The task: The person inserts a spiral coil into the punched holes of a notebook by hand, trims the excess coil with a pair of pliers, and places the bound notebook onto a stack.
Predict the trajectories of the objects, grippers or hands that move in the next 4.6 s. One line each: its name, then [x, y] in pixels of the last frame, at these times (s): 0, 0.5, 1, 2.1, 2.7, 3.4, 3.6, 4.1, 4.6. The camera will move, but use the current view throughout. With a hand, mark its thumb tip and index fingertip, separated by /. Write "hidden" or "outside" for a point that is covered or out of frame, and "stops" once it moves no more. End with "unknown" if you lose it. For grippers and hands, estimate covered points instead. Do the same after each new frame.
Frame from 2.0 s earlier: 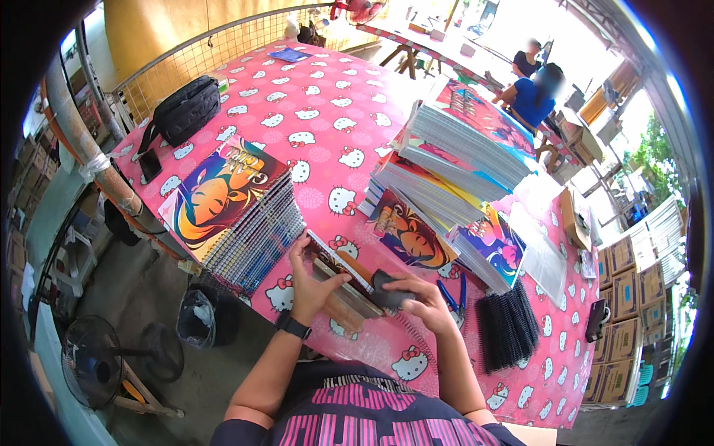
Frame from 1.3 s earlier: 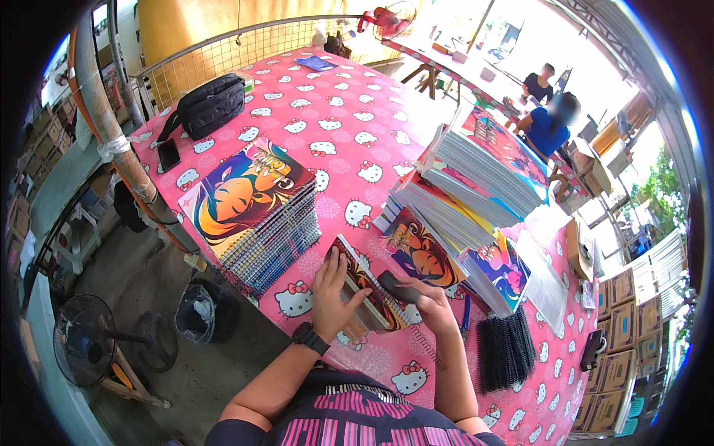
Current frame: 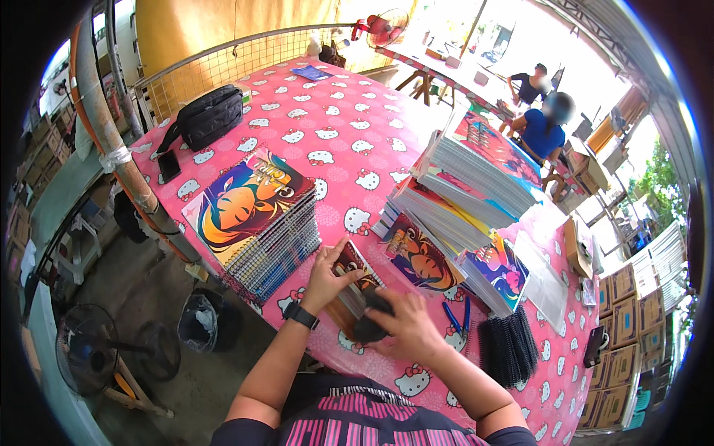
notebook with orange-faced girl cover: [357, 270] [352, 273] [368, 295] [371, 298] [383, 302] [363, 278] [231, 167] [242, 202] [245, 203]
notebook with orange-faced girl cover: [419, 256] [419, 256] [419, 256] [419, 256] [419, 256] [419, 256] [419, 256] [421, 255] [394, 288]
black rubber pad: [374, 316] [374, 320] [395, 287] [373, 264] [388, 281] [404, 300] stops
black spiral coil: [374, 277] [369, 280] [415, 318] [379, 296] [378, 281] [374, 258] [209, 116] [218, 173] [226, 174]
left hand: [363, 275]/[346, 236] [361, 280]/[338, 240] [360, 282]/[333, 247] [337, 269]/[336, 253] [382, 286]/[376, 274] [323, 252]/[321, 239] [159, 181]/[156, 170] [178, 209]/[181, 195] [328, 272]/[272, 198]
right hand: [378, 346]/[370, 313] [379, 349]/[372, 312] [418, 294]/[398, 285] [380, 268]/[374, 261] [388, 286]/[391, 271] [432, 266]/[452, 231] [462, 267]/[474, 254] [437, 273]/[443, 263] [425, 306]/[435, 296]

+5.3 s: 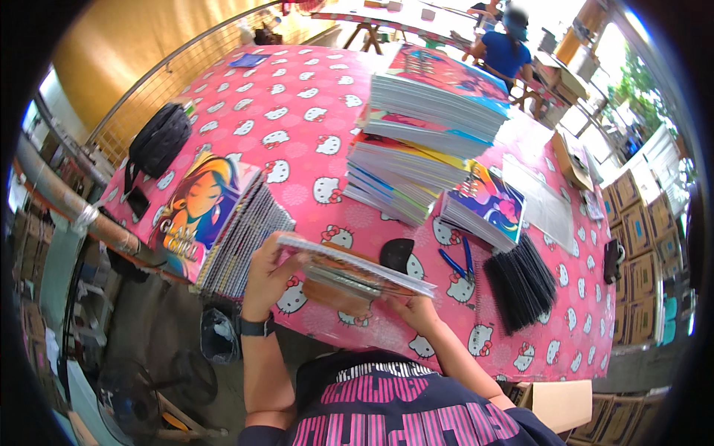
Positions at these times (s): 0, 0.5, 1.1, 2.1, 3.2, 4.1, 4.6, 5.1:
notebook with orange-faced girl cover: [355, 270] [344, 277] [336, 270] [326, 261] [323, 260] [318, 263] stops
black rubber pad: [395, 253] [395, 253] [395, 253] [395, 253] [395, 253] [395, 253] [417, 275] [410, 287]
black spiral coil: [477, 295] [477, 304] [418, 324] [408, 300] [411, 297] [410, 311] [414, 310] [416, 309]
left hand: [305, 255]/[302, 243] [293, 245]/[276, 216] [297, 242]/[297, 234] [390, 292]/[382, 267] [377, 288]/[379, 282] [383, 302]/[384, 289] stops
right hand: [385, 300]/[385, 290] [474, 283]/[484, 274] [386, 306]/[381, 282] [396, 295]/[392, 292] [408, 294]/[402, 280] [400, 272]/[409, 259] [388, 293]/[387, 263] [406, 318]/[396, 286]

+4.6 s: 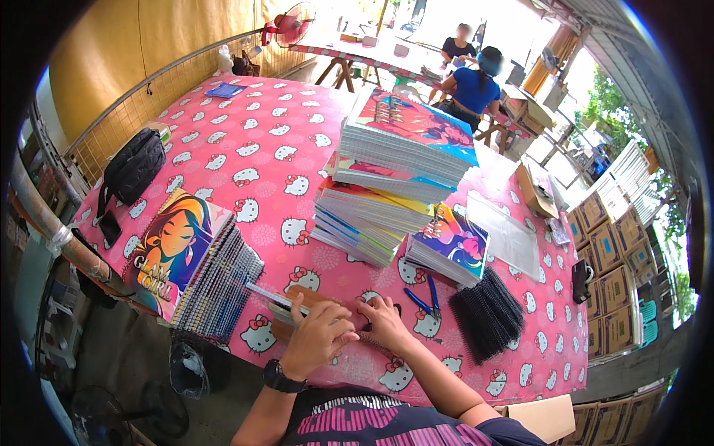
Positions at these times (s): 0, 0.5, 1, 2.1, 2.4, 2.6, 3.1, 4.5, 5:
notebook with orange-faced girl cover: [288, 303] [287, 305] [294, 308] [298, 310] [300, 308] [299, 308] hidden [295, 314] [304, 335]
black rubber pad: [385, 316] [379, 327] [357, 325] [337, 297] [324, 301] [324, 296] [319, 284] [320, 295] [341, 284]
black spiral coil: [384, 349] [386, 348] [376, 353] [369, 333] [355, 324] [336, 314] [352, 318] [304, 307] [307, 307]
left hand: [356, 338]/[354, 329] [356, 341]/[350, 330] [327, 323]/[262, 291] [331, 320]/[268, 288] stops
right hand: [356, 333]/[355, 304] [375, 355]/[364, 326] [374, 331]/[361, 319] [340, 297]/[332, 292] [341, 293]/[328, 289] [328, 292]/[321, 286] [324, 285]/[316, 280] [315, 292]/[311, 270] [309, 309]/[304, 280]

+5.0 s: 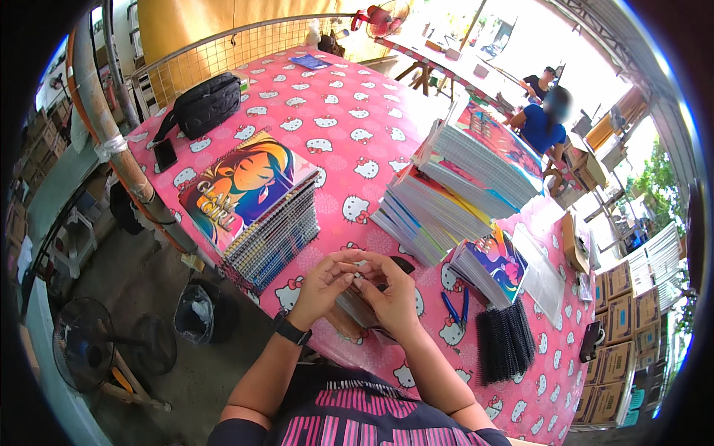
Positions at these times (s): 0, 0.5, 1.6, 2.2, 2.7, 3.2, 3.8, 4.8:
notebook with orange-faced girl cover: [360, 299] [383, 314] [241, 192] [247, 189] stops
black rubber pad: [402, 264] [402, 264] [402, 264] [402, 264] [397, 273] [431, 352] [437, 355] [437, 355]
wooden slotted book holder: [348, 316] [348, 316] [348, 316] [348, 316] [348, 316] [379, 331] [396, 343] [396, 343]
bundle of unbound pink-and-blue notebooks: [491, 145] [491, 145] [491, 145] [491, 145] [491, 145] [491, 145] [491, 145] [515, 241]
black spiral coil: [359, 279] [383, 298] [273, 221] [265, 227] hidden hidden hidden hidden
left hand: [354, 274]/[356, 253] [377, 285]/[378, 278] [191, 189]/[188, 178] [174, 191]/[187, 182] [252, 277]/[252, 241] [362, 336]/[368, 316] [410, 185]/[402, 156] [418, 225]/[434, 227]
right hand: [361, 280]/[366, 251] [380, 288]/[395, 263] [312, 160]/[314, 155] [304, 157]/[298, 154] [370, 293]/[375, 272] [412, 356]/[411, 351] [529, 241]/[516, 230] [536, 296]/[532, 275]

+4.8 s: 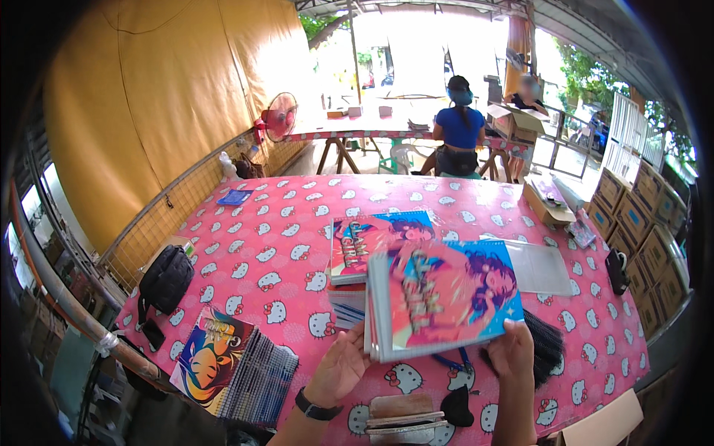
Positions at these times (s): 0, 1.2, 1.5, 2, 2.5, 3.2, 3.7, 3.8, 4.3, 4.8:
wooden slotted book holder: [405, 419] [405, 419] [405, 419] [405, 420] [355, 399] stops
bundle of unbound pink-and-blue notebooks: [444, 297] [376, 344] stops
pink-and-blue notebook: hidden hidden hidden hidden [373, 358] [407, 409] [351, 399] stops
left hand: [346, 336]/[369, 324] [358, 365]/[350, 344] [359, 361]/[339, 335] [380, 440]/[382, 415] [345, 392]/[325, 362] [363, 407]/[362, 393] [306, 388]/[309, 376] [303, 384]/[309, 377] [302, 375]/[309, 363] [381, 413]/[375, 389]
right hand: [505, 320]/[494, 300] [399, 367]/[408, 344] [404, 371]/[415, 336] [408, 353]/[409, 335] [412, 356]/[410, 350] [422, 431]/[424, 418] [391, 410]/[400, 390] [396, 400]/[397, 387] [483, 365]/[488, 357] [498, 359]/[499, 347]

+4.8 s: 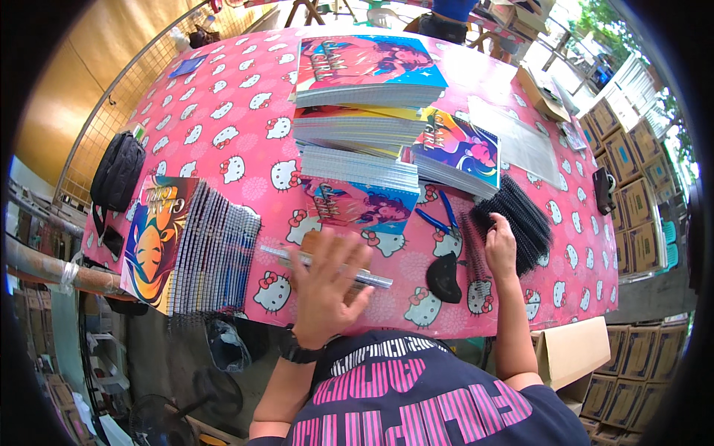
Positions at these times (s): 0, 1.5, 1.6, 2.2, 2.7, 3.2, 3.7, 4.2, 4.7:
black rubber pad: [443, 278] [443, 278] [443, 278] [441, 251] [417, 281] [411, 277] [409, 265] [398, 255] [370, 251]
pink-and-blue notebook: [326, 268] [311, 264] [310, 264] [314, 265] [314, 264] [314, 267] [317, 265] [330, 277] [321, 269]
black spiral coil: [480, 254] [402, 284] [404, 292] [409, 288] [408, 303] [416, 308] [416, 299] [407, 300] [406, 293]
left hand: [362, 282]/[355, 249] [382, 287]/[384, 275] [388, 294]/[393, 283] [390, 292]/[392, 278] [388, 295]/[384, 286] [386, 299]/[384, 284] [380, 300]/[375, 284] [348, 293]/[341, 273] [352, 287]/[339, 248]
right hand: [488, 228]/[489, 215] [398, 283]/[392, 260] [404, 280]/[401, 258] [420, 266]/[428, 232] [413, 304]/[407, 270] [405, 298]/[398, 268] [413, 269]/[384, 267] [402, 287]/[383, 271] [395, 282]/[378, 264]

